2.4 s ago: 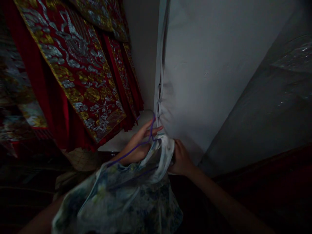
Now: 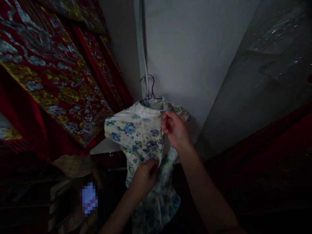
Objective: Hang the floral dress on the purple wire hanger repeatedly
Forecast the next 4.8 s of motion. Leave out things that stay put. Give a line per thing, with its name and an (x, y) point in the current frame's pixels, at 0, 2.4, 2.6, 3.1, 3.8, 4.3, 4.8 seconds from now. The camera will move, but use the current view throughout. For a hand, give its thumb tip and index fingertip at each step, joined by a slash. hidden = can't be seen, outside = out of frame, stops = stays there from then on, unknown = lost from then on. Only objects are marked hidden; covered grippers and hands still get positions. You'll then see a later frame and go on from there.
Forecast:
white and blue floral dress: (149, 150) (153, 175) (144, 159) (150, 157) (154, 154) (157, 147) (157, 148)
left hand: (154, 170)/(161, 168) (136, 160)/(132, 162) (127, 149)/(123, 146) (119, 127)/(120, 124) (132, 114)/(138, 111) (123, 119)/(123, 124) (122, 140)/(124, 131)
right hand: (166, 111)/(165, 117) (167, 143)/(168, 142) (156, 115)/(152, 110) (174, 124)/(172, 126) (188, 119)/(200, 97) (194, 105)/(189, 112) unknown

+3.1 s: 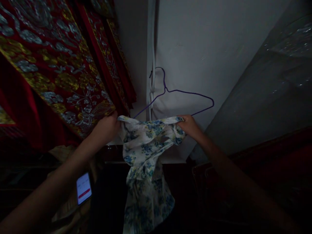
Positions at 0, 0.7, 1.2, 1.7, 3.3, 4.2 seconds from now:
white and blue floral dress: (149, 156) (154, 154) (157, 146) (156, 147) (138, 172) (151, 155)
purple wire hanger: (168, 104) (163, 102) (162, 99) (160, 100) (121, 135) (154, 105)
left hand: (119, 121)/(120, 118) (134, 109)/(140, 107) (124, 114)/(124, 119) (122, 135)/(124, 126) (118, 119)/(116, 127) (154, 153)/(155, 149)
right hand: (177, 124)/(175, 125) (194, 120)/(211, 98) (203, 105)/(196, 112) unknown

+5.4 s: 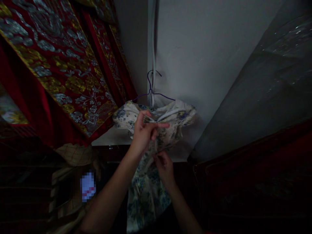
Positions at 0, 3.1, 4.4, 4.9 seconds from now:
white and blue floral dress: (152, 150) (151, 186) (151, 148) (150, 147)
left hand: (159, 122)/(149, 117) (146, 159)/(139, 162) (126, 109)/(132, 104) unknown
right hand: (154, 155)/(157, 159) (162, 166)/(162, 164) (179, 116)/(184, 101) unknown

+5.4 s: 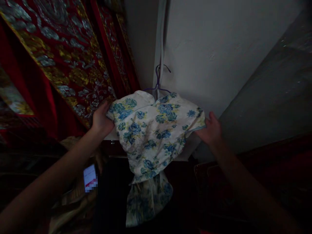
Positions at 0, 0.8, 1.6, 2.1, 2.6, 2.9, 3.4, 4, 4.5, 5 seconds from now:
white and blue floral dress: (152, 143) (125, 180) (142, 153) (143, 140) (151, 143) (151, 143) (150, 144) (153, 142) (153, 142) (157, 142)
purple wire hanger: (158, 94) (118, 125) (160, 112) (159, 100) (162, 95) stops
left hand: (110, 98)/(119, 101) (135, 100)/(146, 113) unknown
right hand: (208, 107)/(194, 109) (154, 142)/(154, 118) (173, 132)/(177, 118) (171, 122)/(173, 98) (155, 149)/(156, 157) (156, 147)/(156, 157) (162, 153)/(164, 164) (156, 156)/(155, 165) (177, 101)/(174, 108) (182, 108)/(178, 116)

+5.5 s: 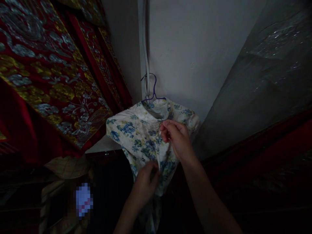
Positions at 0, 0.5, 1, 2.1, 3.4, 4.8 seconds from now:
white and blue floral dress: (151, 148) (154, 149) (149, 147) (157, 180) (150, 166) (153, 143)
left hand: (158, 169)/(160, 170) (155, 113)/(155, 116) (125, 136)/(128, 139) (147, 162)/(150, 172) (115, 151)/(122, 150) (146, 109)/(151, 108)
right hand: (163, 122)/(161, 130) (158, 122)/(157, 130) (146, 166)/(146, 176) (170, 163)/(156, 160) (174, 146)/(164, 137) (192, 106)/(191, 105)

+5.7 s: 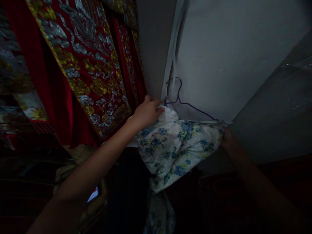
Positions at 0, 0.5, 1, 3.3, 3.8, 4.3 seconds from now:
white and blue floral dress: (171, 150) (171, 147) (173, 145) (162, 197) (154, 199) (161, 153)
purple wire hanger: hidden hidden (172, 102) (141, 185) (143, 163) (166, 97)
left hand: (162, 109)/(161, 104) (146, 105)/(143, 110) (133, 108)/(133, 105) (132, 211)/(132, 214) (101, 170)/(121, 171) unknown

